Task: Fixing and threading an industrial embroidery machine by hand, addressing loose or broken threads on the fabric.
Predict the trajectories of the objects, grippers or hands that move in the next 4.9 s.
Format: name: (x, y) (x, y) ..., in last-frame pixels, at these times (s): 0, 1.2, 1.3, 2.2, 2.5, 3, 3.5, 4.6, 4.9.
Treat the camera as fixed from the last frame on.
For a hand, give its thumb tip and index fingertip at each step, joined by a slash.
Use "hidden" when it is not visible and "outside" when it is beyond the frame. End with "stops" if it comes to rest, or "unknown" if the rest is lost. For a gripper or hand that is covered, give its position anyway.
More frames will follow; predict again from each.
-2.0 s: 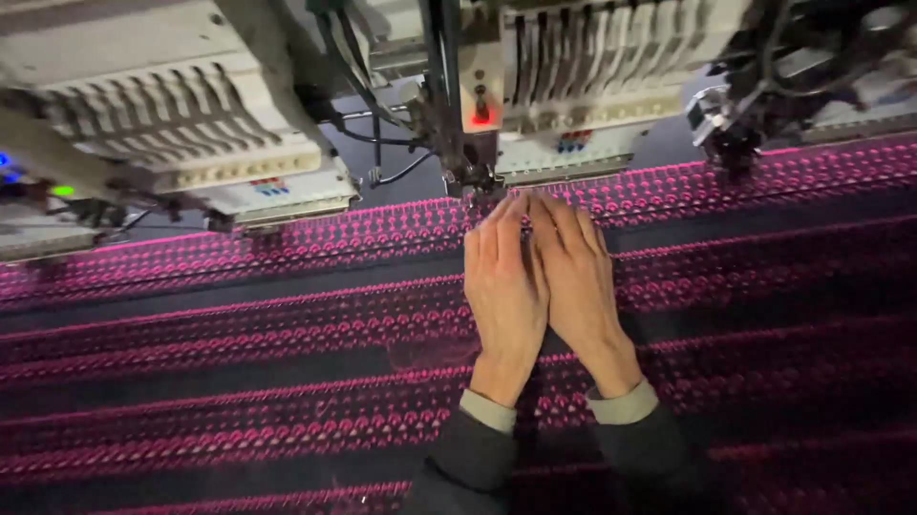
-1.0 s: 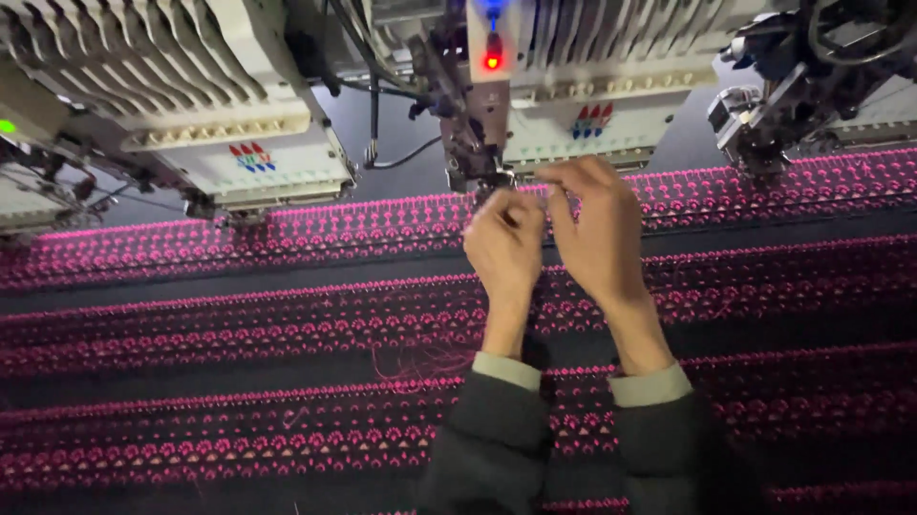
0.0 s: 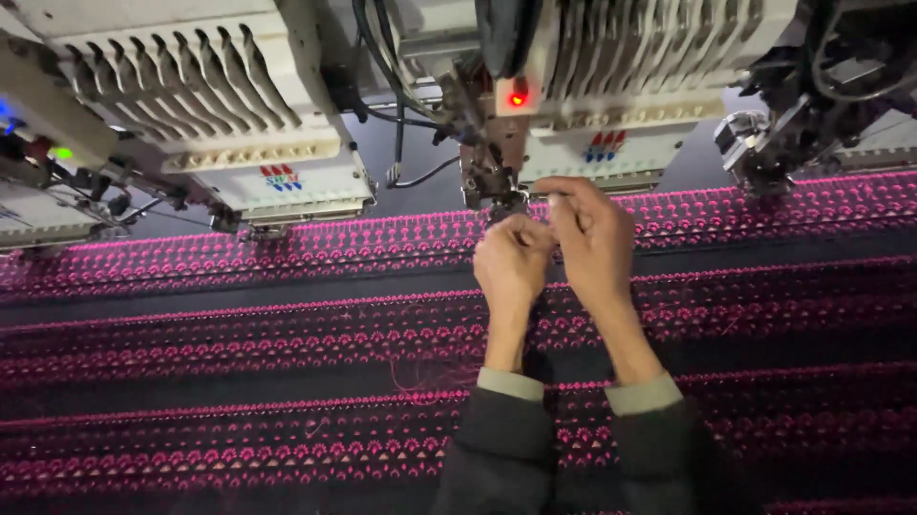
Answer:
thin pink embroidery thread: (533, 205) (541, 191) (546, 190) (547, 190) (542, 192) (543, 191) (553, 200) (540, 190) (538, 190)
left hand: (540, 237)/(546, 235) (523, 185)/(535, 226) (533, 191)/(540, 198) (532, 201)/(540, 204) (527, 201)/(536, 207) (542, 218)/(542, 229) (534, 231)/(539, 211) (535, 222)/(539, 211) (538, 233)/(538, 206)
right hand: (558, 201)/(539, 186) (553, 190)/(555, 180) (560, 186)/(560, 180) (566, 175)/(567, 180) (562, 184)/(563, 186) (556, 181)/(555, 179) (599, 201)/(581, 217) (557, 200)/(545, 182) (553, 207)/(542, 185)

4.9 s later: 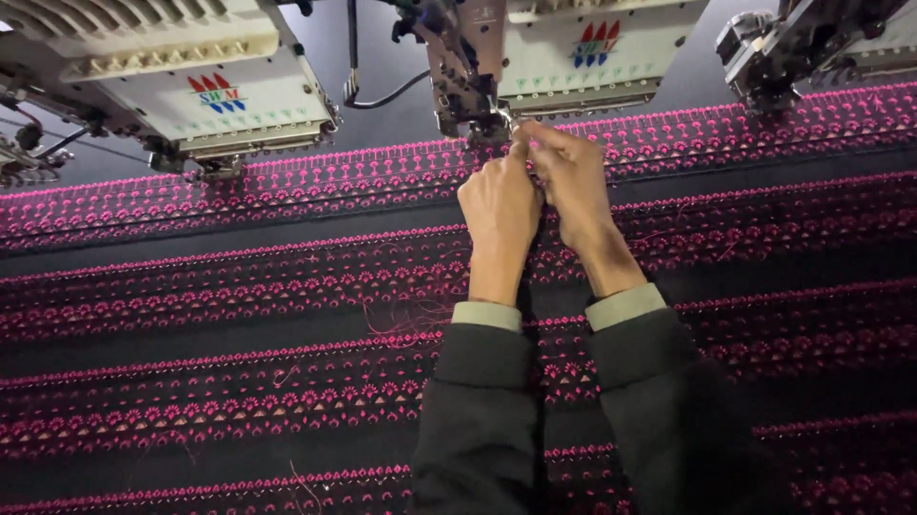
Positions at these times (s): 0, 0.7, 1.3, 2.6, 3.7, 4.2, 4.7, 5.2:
thin pink embroidery thread: (520, 132) (517, 125) (518, 168) (556, 177) (547, 179) (535, 171) (528, 166) (523, 163)
left hand: (521, 181)/(520, 151) (520, 180)/(518, 145) (499, 154)/(514, 150) (543, 177)/(547, 189) (520, 207)/(542, 254) unknown
right hand: (537, 149)/(524, 124) (539, 159)/(519, 119) (559, 195)/(537, 184) (572, 190)/(564, 187) (582, 213)/(559, 209) unknown

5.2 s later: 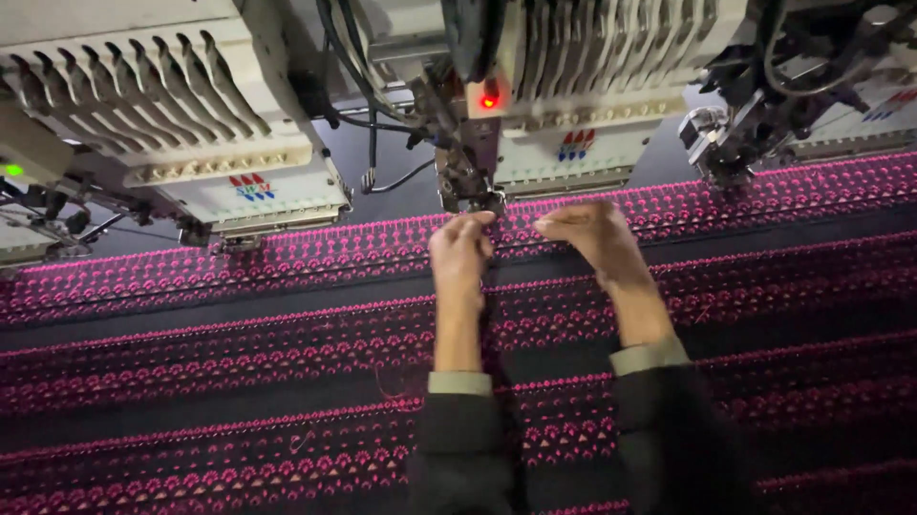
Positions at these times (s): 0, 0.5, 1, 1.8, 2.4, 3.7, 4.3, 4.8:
thin pink embroidery thread: (519, 222) (505, 209) (508, 204) (508, 205) (508, 204) (503, 205) (495, 222) (500, 221)
left hand: (475, 223)/(492, 213) (493, 215)/(504, 202) (490, 212)/(502, 198) (492, 214)/(504, 201) (492, 214)/(504, 200) (499, 207)/(503, 214) (433, 210)/(438, 215) (398, 211)/(396, 191)
right hand: (530, 228)/(535, 222) (507, 213)/(510, 209) (512, 210)/(513, 208) (512, 210)/(515, 203) (510, 209)/(514, 204) (512, 210)/(515, 208) (499, 230)/(501, 227) (502, 228)/(505, 228)

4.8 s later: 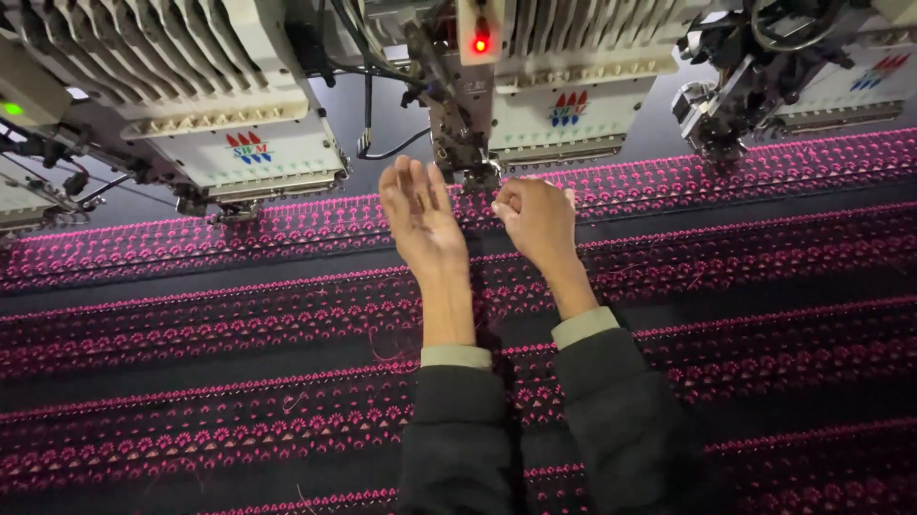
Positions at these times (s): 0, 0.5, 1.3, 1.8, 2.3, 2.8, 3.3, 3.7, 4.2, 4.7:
thin pink embroidery thread: (494, 200) (490, 189) (527, 212) (513, 164) (522, 161) (498, 203) hidden hidden hidden hidden
left hand: (391, 182)/(390, 164) (462, 201)/(471, 204) (519, 226)/(537, 221) (507, 171)/(523, 176) (518, 153)/(519, 150) (470, 204)/(491, 211) (500, 304)/(502, 290) (559, 423)/(551, 390) outside outside
right hand: (497, 207)/(500, 208) (502, 196)/(508, 188) (527, 167)/(515, 160) (530, 166)/(516, 148) (533, 175)/(523, 193) (533, 180)/(526, 197) (503, 283)/(490, 270) (565, 393)/(533, 364) outside unknown

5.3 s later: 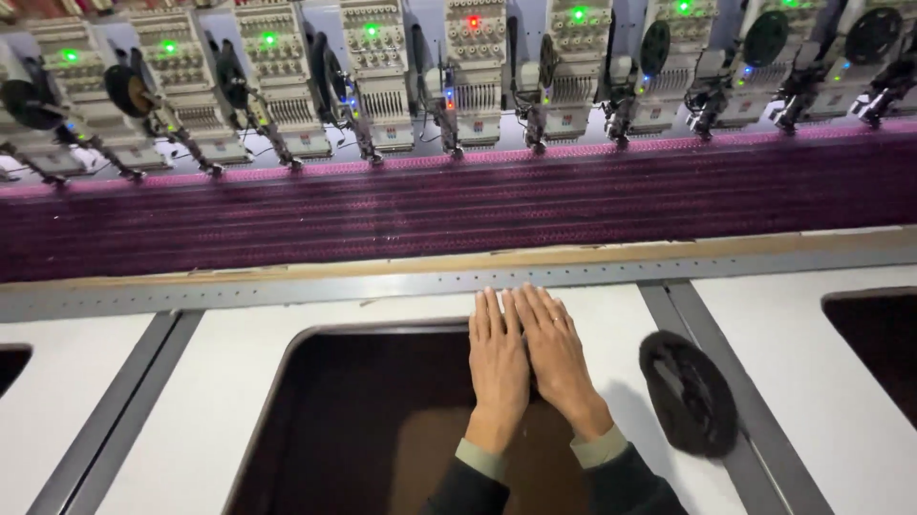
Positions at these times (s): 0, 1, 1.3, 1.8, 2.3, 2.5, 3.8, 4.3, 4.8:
left hand: (525, 332)/(510, 294) outside outside outside outside outside outside outside outside
right hand: (532, 343)/(513, 291) outside outside outside outside outside outside outside outside

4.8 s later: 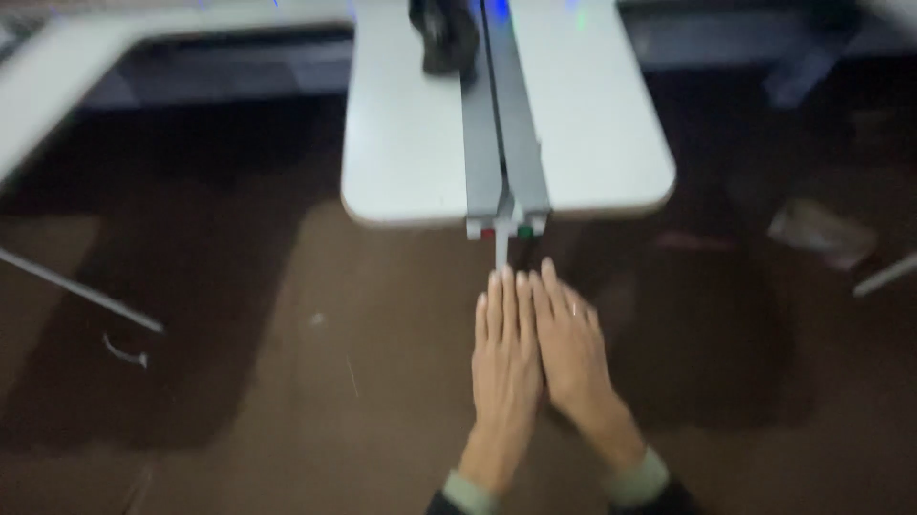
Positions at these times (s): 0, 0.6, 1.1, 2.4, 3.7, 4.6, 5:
left hand: (525, 327)/(522, 280) (615, 443)/(619, 345) (561, 413)/(560, 310) (524, 294)/(520, 193) (190, 141)/(171, 73) (154, 123)/(132, 50) (162, 153)/(154, 86)
right hand: (543, 327)/(535, 275) (626, 433)/(607, 319) (563, 385)/(562, 286) (534, 294)/(524, 211) (268, 184)/(248, 115) (212, 154)/(217, 94) (214, 185)/(240, 133)

